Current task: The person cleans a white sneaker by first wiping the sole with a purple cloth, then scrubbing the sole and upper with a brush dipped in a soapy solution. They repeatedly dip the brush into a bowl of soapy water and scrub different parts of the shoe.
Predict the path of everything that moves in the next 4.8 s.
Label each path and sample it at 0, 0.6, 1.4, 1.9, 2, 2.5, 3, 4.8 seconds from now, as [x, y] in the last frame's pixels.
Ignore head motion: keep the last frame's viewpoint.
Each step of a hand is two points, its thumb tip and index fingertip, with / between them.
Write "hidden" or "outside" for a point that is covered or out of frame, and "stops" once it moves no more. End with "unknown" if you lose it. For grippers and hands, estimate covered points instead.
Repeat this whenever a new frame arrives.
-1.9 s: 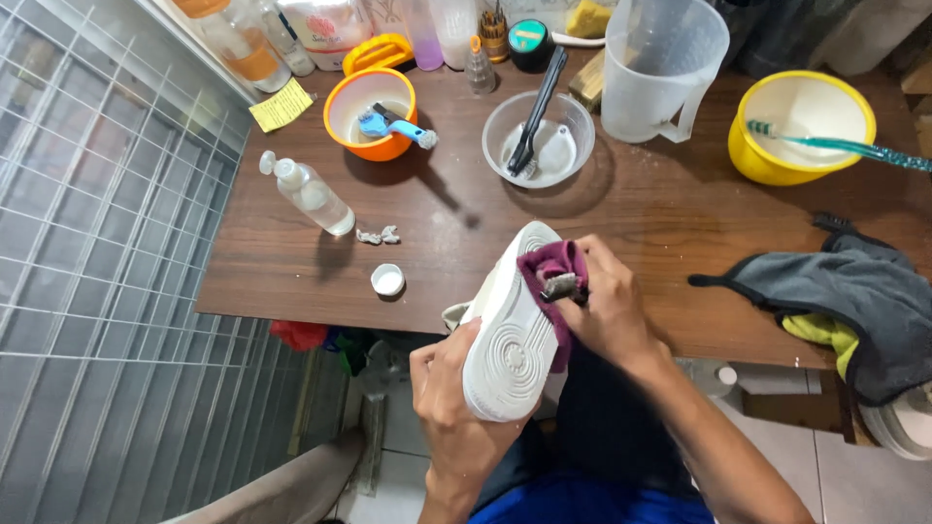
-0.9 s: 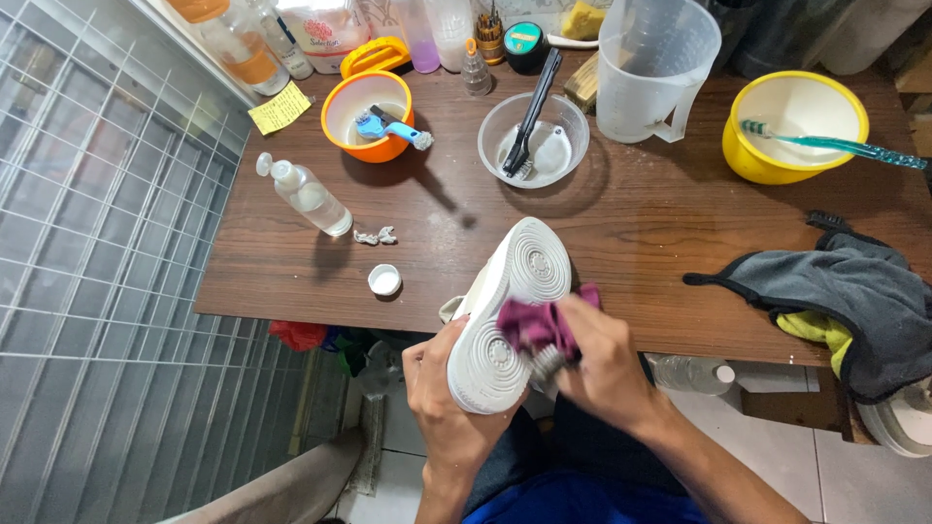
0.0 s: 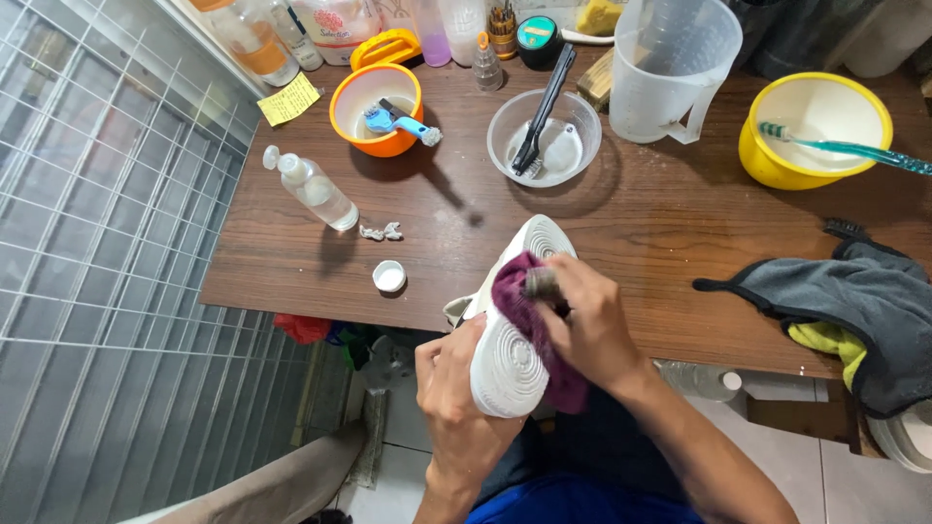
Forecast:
white sneaker: [510, 326] [512, 300] [509, 302] [507, 298] [501, 305] [504, 309] [498, 321] [511, 347]
purple cloth: [527, 309] [502, 337] [501, 380] [524, 360] [532, 305] [581, 312] [563, 262] [597, 266]
black scrub brush with pale bristles: [542, 284] [530, 346] [510, 451] [519, 462] [533, 415] [581, 257] [551, 228] [607, 352]
left hand: [525, 368]/[482, 323] [500, 364]/[474, 315] [494, 366]/[463, 319] [487, 351]/[463, 306] [513, 360]/[455, 304] [520, 370]/[458, 317] [505, 383]/[449, 339] [502, 390]/[495, 353]
right hand: [533, 297]/[532, 273] [511, 341]/[505, 318] [480, 402]/[471, 379] [503, 399]/[484, 383] [547, 316]/[528, 306] [600, 263]/[597, 260] [585, 242]/[573, 238] [578, 324]/[557, 283]

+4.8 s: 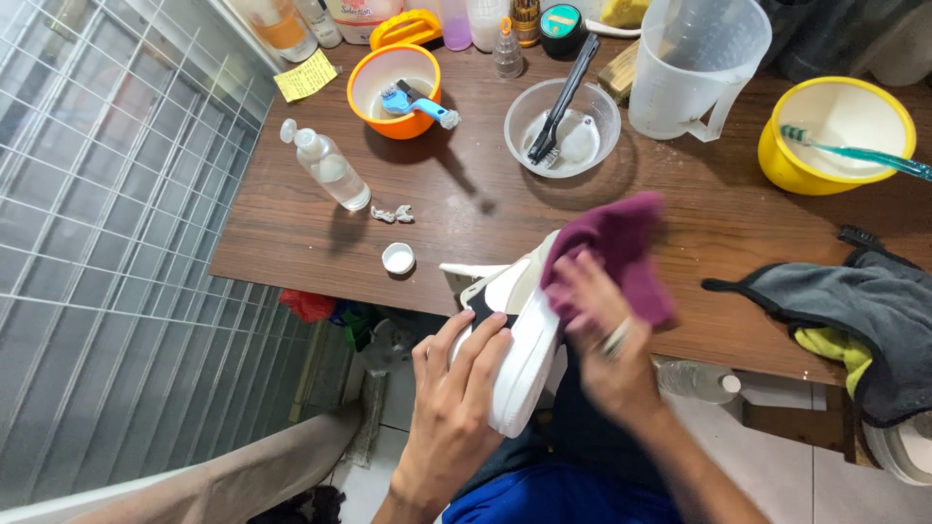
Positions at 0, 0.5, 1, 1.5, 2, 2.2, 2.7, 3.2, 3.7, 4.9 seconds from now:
white sneaker: [521, 329] [527, 308] [528, 299] [534, 271] [461, 289] [436, 274] [450, 238] [489, 213] [534, 207] [549, 232]
purple cloth: [612, 255] [733, 423] [880, 58] stops
black scrub brush with pale bristles: [616, 341] outside [817, 225] [691, 172] [541, 277] [593, 142] [586, 119] [601, 105] [663, 225] [633, 298]
left hand: [509, 371]/[505, 333] [502, 370]/[485, 334] [523, 388]/[467, 323] [524, 389]/[460, 299] [508, 337]/[442, 264] [482, 319]/[410, 259] [504, 255]/[418, 208] [543, 237]/[506, 178] [594, 242]/[570, 180] [613, 291]/[602, 242]
right hand: [589, 311]/[570, 269] [891, 351]/[763, 343] [787, 208]/[783, 196] [628, 206]/[612, 173] [506, 305]/[468, 251] [584, 177]/[582, 154] [617, 111]/[607, 116] [620, 113]/[625, 99] [707, 146]/[701, 189] [647, 216]/[682, 233]

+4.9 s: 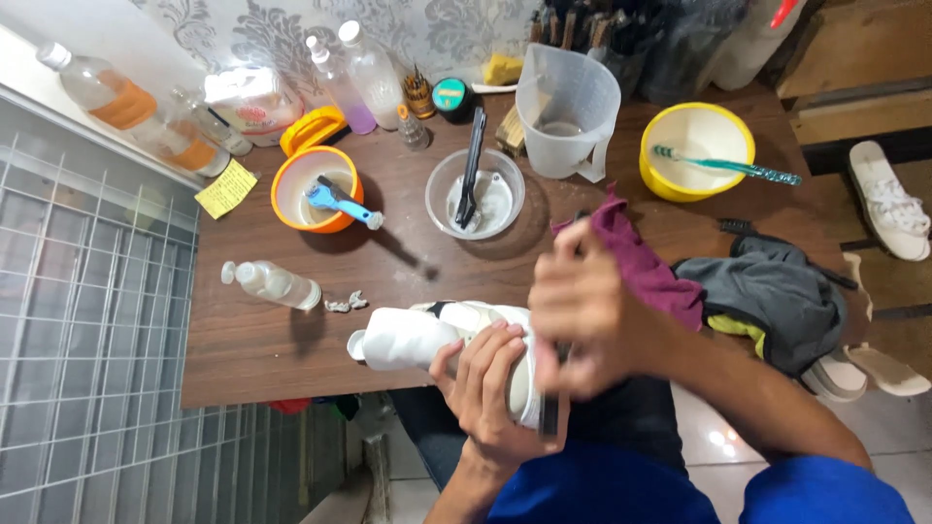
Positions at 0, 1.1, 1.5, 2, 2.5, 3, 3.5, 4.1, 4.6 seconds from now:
white sneaker: [481, 342] [481, 350] [475, 349] [472, 350] [471, 346] [473, 343] [469, 350] [459, 357] [475, 361]
black scrub brush with pale bristles: [553, 393] [546, 404] [551, 345] [538, 381] [528, 404] [539, 401] [529, 415] [515, 420] [536, 412]
left hand: [542, 379]/[523, 341] [538, 398]/[512, 357] [527, 403]/[496, 356] [506, 390]/[488, 352] [522, 390]/[493, 343] [521, 400]/[498, 339] [512, 386]/[477, 347] [475, 414]/[467, 383] [511, 434]/[491, 403]
right hand: [547, 323]/[576, 331] [550, 329]/[575, 343] [551, 327]/[577, 333] [537, 309]/[568, 322] [539, 316]/[565, 330] [536, 365]/[563, 348] [552, 324]/[569, 343] [522, 348]/[548, 367] [536, 351]/[561, 367]

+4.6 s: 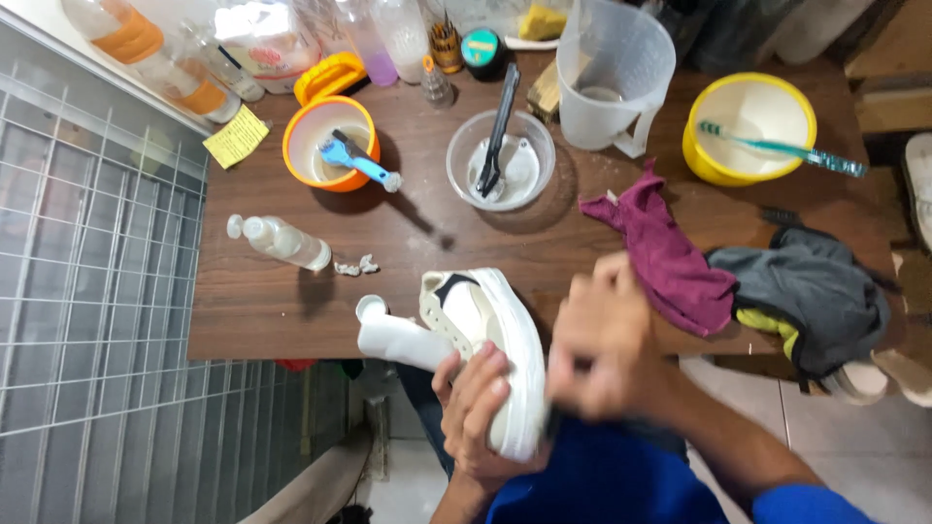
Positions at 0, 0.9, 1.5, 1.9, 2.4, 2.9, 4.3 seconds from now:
white sneaker: [492, 344] [496, 362] [495, 360] [504, 362] [509, 362] [500, 370] [451, 347]
black scrub brush with pale bristles: [556, 405] [557, 365] [564, 401] [556, 366] [553, 361] [540, 336] [529, 146]
left hand: [525, 423]/[507, 389] [550, 422]/[510, 401] [553, 420]/[513, 404] [553, 430]/[518, 411] [554, 430]/[520, 415] [541, 439]/[508, 429] [491, 406]/[438, 386]
right hand: [561, 340]/[587, 359] [563, 332]/[583, 354] [560, 353]/[579, 369] [557, 341]/[579, 355] [552, 329]/[576, 346] [537, 310]/[554, 329] [543, 155]/[554, 150]

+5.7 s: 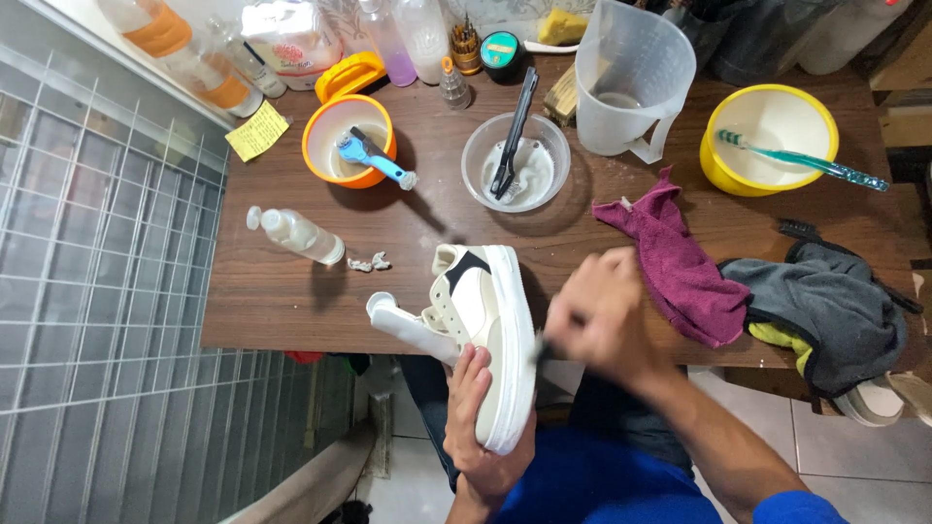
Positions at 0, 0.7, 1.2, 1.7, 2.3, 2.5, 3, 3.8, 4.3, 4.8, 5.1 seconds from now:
white sneaker: [492, 335] [487, 335] [487, 336] [495, 332] [503, 339] [500, 336] [506, 332] [529, 298] [523, 299] [521, 291] [531, 290]
black scrub brush with pale bristles: [550, 342] [548, 356] [542, 356] [546, 349] [550, 316] [548, 318] [561, 332] [581, 381] [582, 371] [576, 370] [603, 322]
left hand: [531, 397]/[488, 374] [527, 399]/[483, 377] [524, 401]/[479, 379] [529, 409]/[491, 378] [528, 405]/[491, 382] [530, 404]/[493, 382] [542, 389]/[499, 366] [581, 360]/[525, 299] [571, 348]/[524, 291] [572, 350]/[520, 288] [591, 353]/[538, 294]
right hand: [558, 316]/[567, 344] [553, 316]/[575, 346] [549, 314]/[570, 343] [549, 311]/[566, 336] [556, 286]/[568, 313] [560, 299]/[571, 323] [573, 318]/[583, 344] [605, 304]/[619, 334] [606, 291]/[620, 318] [592, 296]/[616, 325] [606, 280]/[630, 313]

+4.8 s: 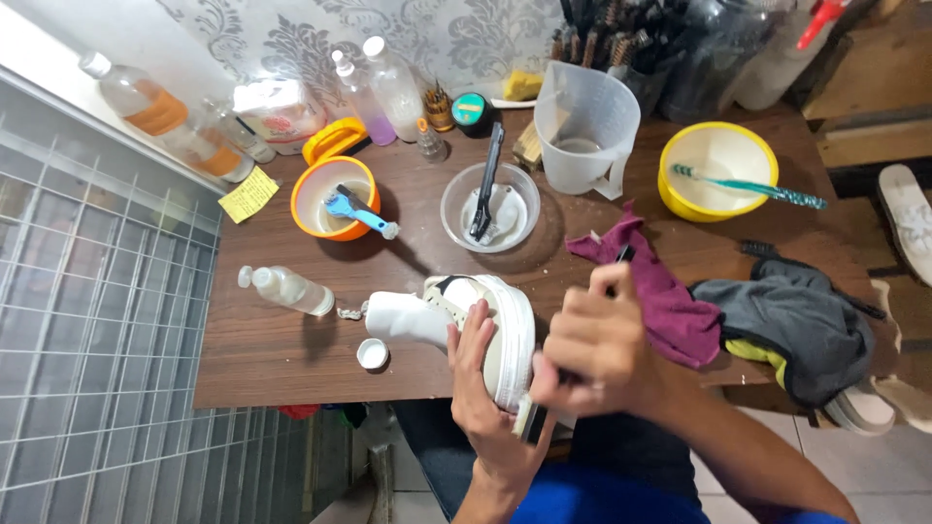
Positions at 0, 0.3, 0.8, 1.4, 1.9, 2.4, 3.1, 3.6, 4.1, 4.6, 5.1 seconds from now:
white sneaker: [492, 329] [502, 327] [494, 337] [487, 353] [494, 339] [489, 339] [497, 345] [493, 351] [487, 361] stops
black scrub brush with pale bristles: [548, 400] [567, 352] [572, 340] [562, 405] [559, 426] [553, 410] [563, 426] [556, 436] [550, 440] [541, 432] [547, 416]
left hand: [544, 381]/[492, 326] [562, 382]/[509, 330] [560, 373]/[525, 337] [553, 405]/[514, 360] [545, 400]/[525, 352] [537, 403]/[518, 358] [558, 411]/[523, 375] [535, 412]/[514, 389] [548, 425]/[505, 402] [542, 424]/[495, 410] [536, 429]/[497, 412]
right hand: [556, 329]/[581, 354] [566, 313]/[591, 341] [569, 302]/[593, 330] [558, 333]/[585, 354] [557, 351]/[579, 368] [552, 349]/[576, 366] [559, 346]/[574, 363] [547, 362]/[571, 380] stops

